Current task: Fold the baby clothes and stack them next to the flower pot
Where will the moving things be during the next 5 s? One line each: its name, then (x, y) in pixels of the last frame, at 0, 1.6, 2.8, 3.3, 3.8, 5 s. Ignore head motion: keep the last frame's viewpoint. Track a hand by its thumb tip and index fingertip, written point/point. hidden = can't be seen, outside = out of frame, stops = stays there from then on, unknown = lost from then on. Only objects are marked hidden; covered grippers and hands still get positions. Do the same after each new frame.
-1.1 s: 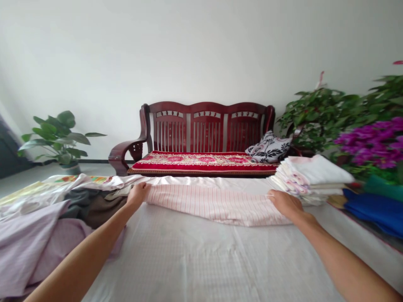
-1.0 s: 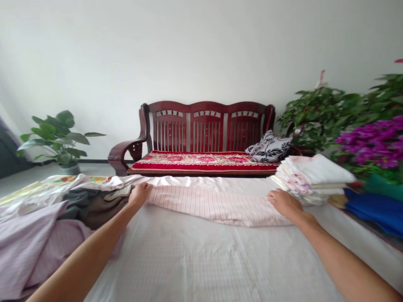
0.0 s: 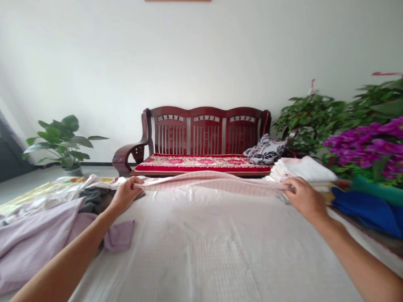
pink striped baby pants: (211, 181) (219, 218) (226, 216) (226, 215) (217, 210) (208, 218)
left hand: (141, 188)/(141, 186) (192, 201)/(192, 206) (225, 195)/(220, 201) (223, 197)/(223, 198) (233, 203)/(238, 200) (236, 221)/(236, 205)
right hand: (286, 189)/(282, 186) (259, 210)/(250, 207) (260, 212)/(250, 211) (260, 213)/(251, 210) (277, 205)/(280, 203) (256, 213)/(256, 202)

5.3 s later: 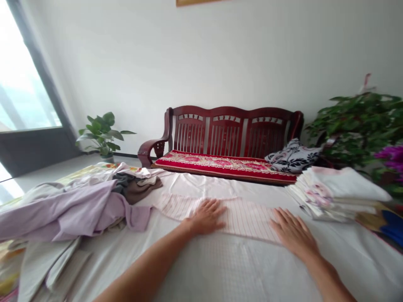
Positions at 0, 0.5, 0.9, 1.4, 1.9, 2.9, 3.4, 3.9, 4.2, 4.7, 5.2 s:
pink striped baby pants: (229, 216) (229, 216) (229, 216) (229, 216) (229, 216) (222, 217) (218, 215) (219, 215) (219, 216) (217, 215) (213, 215)
left hand: (225, 225)/(226, 208) (179, 205)/(180, 196) (171, 200)/(174, 193) (184, 213)/(187, 201) (183, 213)/(185, 201) (179, 214)/(180, 215) (179, 206)/(179, 207) (182, 212)/(181, 207) (171, 206)/(171, 205) (165, 201)/(160, 194) (163, 192)/(163, 194)
right hand: (276, 227)/(272, 217) (276, 227)/(273, 215) (275, 224)/(275, 211) (272, 226)/(273, 215) (279, 232)/(277, 220) (269, 224)/(267, 228) (268, 221)/(267, 223) (239, 233)/(236, 229) (237, 236)/(231, 230) (238, 232)/(236, 237) (238, 233)/(236, 238)

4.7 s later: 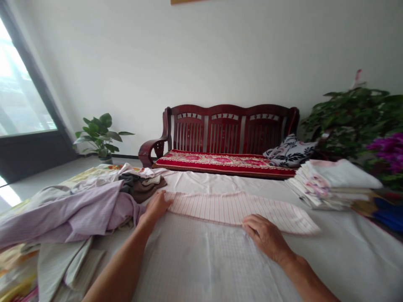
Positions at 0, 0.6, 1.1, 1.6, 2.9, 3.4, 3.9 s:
pink striped baby pants: (225, 208) (225, 208) (229, 209) (234, 210) (228, 209) (229, 207) (231, 209)
left hand: (170, 199)/(165, 193) (169, 190)/(169, 193) (228, 211)/(230, 215) (223, 214)/(226, 211) (171, 195)/(170, 193) (171, 191)/(173, 188) (215, 231)/(216, 221)
right hand: (244, 224)/(243, 229) (244, 224)/(243, 229) (225, 219)/(225, 204) (300, 206)/(298, 197) (288, 204)/(286, 199) (246, 191)/(237, 188) (244, 208)/(241, 205)

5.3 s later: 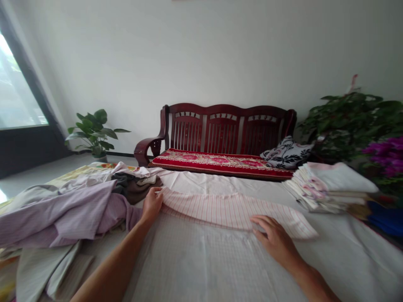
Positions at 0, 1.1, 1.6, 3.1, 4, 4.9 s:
pink striped baby pants: (225, 211) (225, 211) (229, 212) (216, 209) (218, 212) (229, 211)
left hand: (162, 194)/(162, 190) (186, 211)/(186, 198) (184, 209)/(185, 199) (285, 200)/(281, 205) (282, 243)/(288, 234) (196, 212)/(197, 199)
right hand: (256, 228)/(250, 221) (281, 224)/(280, 214) (309, 222)/(309, 218) (273, 215)/(269, 204) (305, 220)/(305, 214) (278, 222)/(276, 210)

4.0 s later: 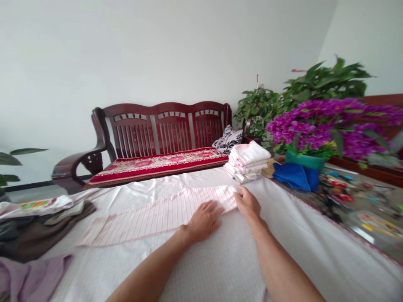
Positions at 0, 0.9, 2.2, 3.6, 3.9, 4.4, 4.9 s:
pink striped baby pants: (167, 216) (178, 210) (176, 212) (205, 204) (203, 204) (205, 204) (165, 212)
left hand: (220, 221)/(225, 210) (141, 226)/(143, 210) (113, 210)/(110, 208) (177, 222)/(183, 214) (170, 212)/(171, 202) (176, 203)/(176, 207) unknown
right hand: (237, 193)/(238, 187) (219, 202)/(218, 192) (192, 206)/(187, 202) (232, 191)/(232, 185) (234, 194)/(238, 193) (233, 193)/(236, 192) (199, 196)/(201, 190)

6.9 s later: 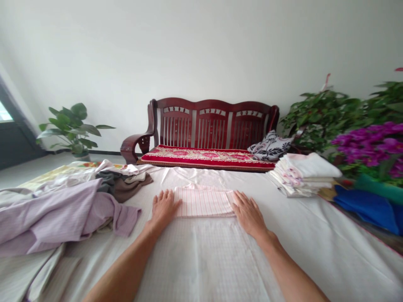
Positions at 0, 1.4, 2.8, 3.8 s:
pink striped baby pants: (203, 202) (213, 199) (219, 198) (218, 199)
left hand: (180, 200)/(173, 192) (218, 189)/(214, 183) (222, 201)/(222, 192) (211, 190)/(202, 183)
right hand: (234, 204)/(232, 193) (216, 189)/(210, 191) (226, 201)/(223, 189) (227, 200)/(229, 187)

